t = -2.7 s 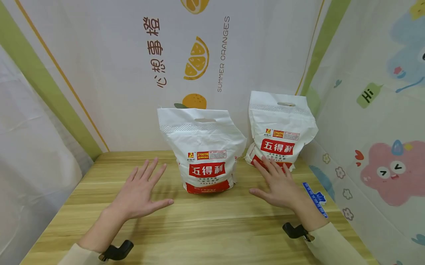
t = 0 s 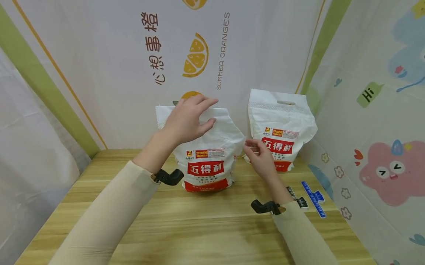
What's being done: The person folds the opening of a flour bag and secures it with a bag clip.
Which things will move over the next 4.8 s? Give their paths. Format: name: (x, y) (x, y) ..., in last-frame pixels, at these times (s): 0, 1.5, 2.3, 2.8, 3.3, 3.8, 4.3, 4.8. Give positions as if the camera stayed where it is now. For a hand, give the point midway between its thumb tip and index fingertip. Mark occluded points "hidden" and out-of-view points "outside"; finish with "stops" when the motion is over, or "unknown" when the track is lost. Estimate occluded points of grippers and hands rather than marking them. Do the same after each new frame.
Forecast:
left hand: (213, 111) (214, 114) (217, 131) (211, 134) (211, 129) (210, 130) stops
right hand: (242, 144) (239, 143) (235, 145) (229, 148) stops

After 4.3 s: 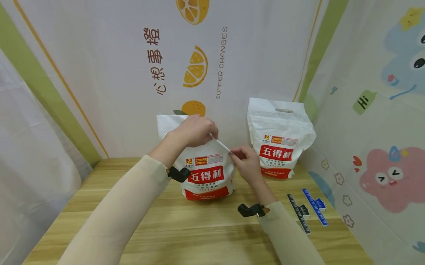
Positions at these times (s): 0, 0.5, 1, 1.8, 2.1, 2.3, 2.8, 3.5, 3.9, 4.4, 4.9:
right hand: (227, 153) (227, 154) (226, 156) (232, 158) (231, 157) (231, 157) (232, 158) (245, 165) (270, 179) (295, 195) (299, 206)

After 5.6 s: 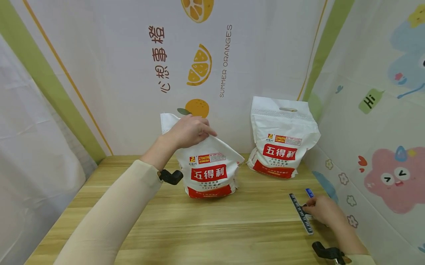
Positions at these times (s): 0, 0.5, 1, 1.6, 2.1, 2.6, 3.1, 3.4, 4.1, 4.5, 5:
black bag clip: (301, 213) (298, 213) (295, 212) (288, 195) (287, 175) (283, 164) (275, 154) (263, 148) (237, 146) (230, 147) (224, 146)
right hand: (304, 209) (299, 209) (295, 208) (291, 190) (289, 174) (286, 164) (278, 155) (266, 149) (242, 148) (234, 149) (227, 147)

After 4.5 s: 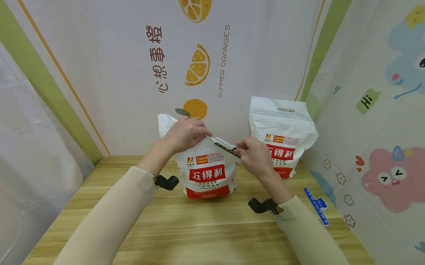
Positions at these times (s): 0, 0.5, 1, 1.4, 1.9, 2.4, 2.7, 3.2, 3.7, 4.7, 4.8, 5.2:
left hand: (205, 137) (205, 137) (205, 136) (205, 136) (205, 136) (206, 136) (205, 138) (205, 139) (203, 133) (189, 116) (185, 115) (165, 130)
right hand: (232, 149) (225, 147) (223, 146) (223, 146) (227, 145) (237, 161) (237, 164) (237, 164) (238, 161) stops

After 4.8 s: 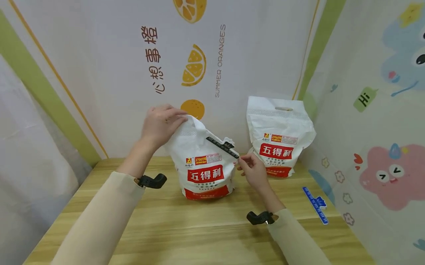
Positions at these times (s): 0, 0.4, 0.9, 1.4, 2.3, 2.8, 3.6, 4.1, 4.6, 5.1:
white flour bag with red label: (201, 158) (202, 158) (202, 158) (202, 158) (202, 158) (201, 158) (200, 159) (199, 159) (193, 160) (184, 161)
left hand: (181, 115) (161, 131) (162, 140) (166, 156) (175, 162) (191, 168) (191, 169) (189, 169) (183, 170) (175, 171)
right hand: (236, 159) (236, 159) (235, 160) (235, 160) (229, 163) (217, 168) (218, 169) (216, 169) (210, 169) (202, 170)

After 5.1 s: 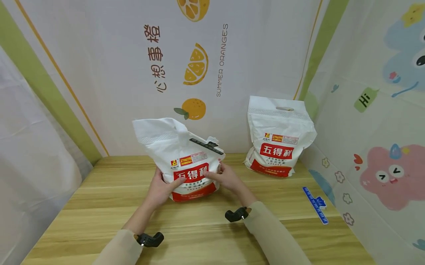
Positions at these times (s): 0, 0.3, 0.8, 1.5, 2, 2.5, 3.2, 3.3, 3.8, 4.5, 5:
white flour bag with red label: (185, 160) (178, 160) (169, 160) (158, 157) (151, 155) (146, 152) (146, 148) (146, 148) (145, 145) stops
left hand: (175, 170) (170, 170) (160, 170) (148, 168) (141, 167) (138, 163) (135, 159) stops
right hand: (203, 169) (197, 169) (188, 169) (178, 166) (173, 164) (169, 161) (170, 155) (169, 155) (169, 154) (170, 153) (176, 154)

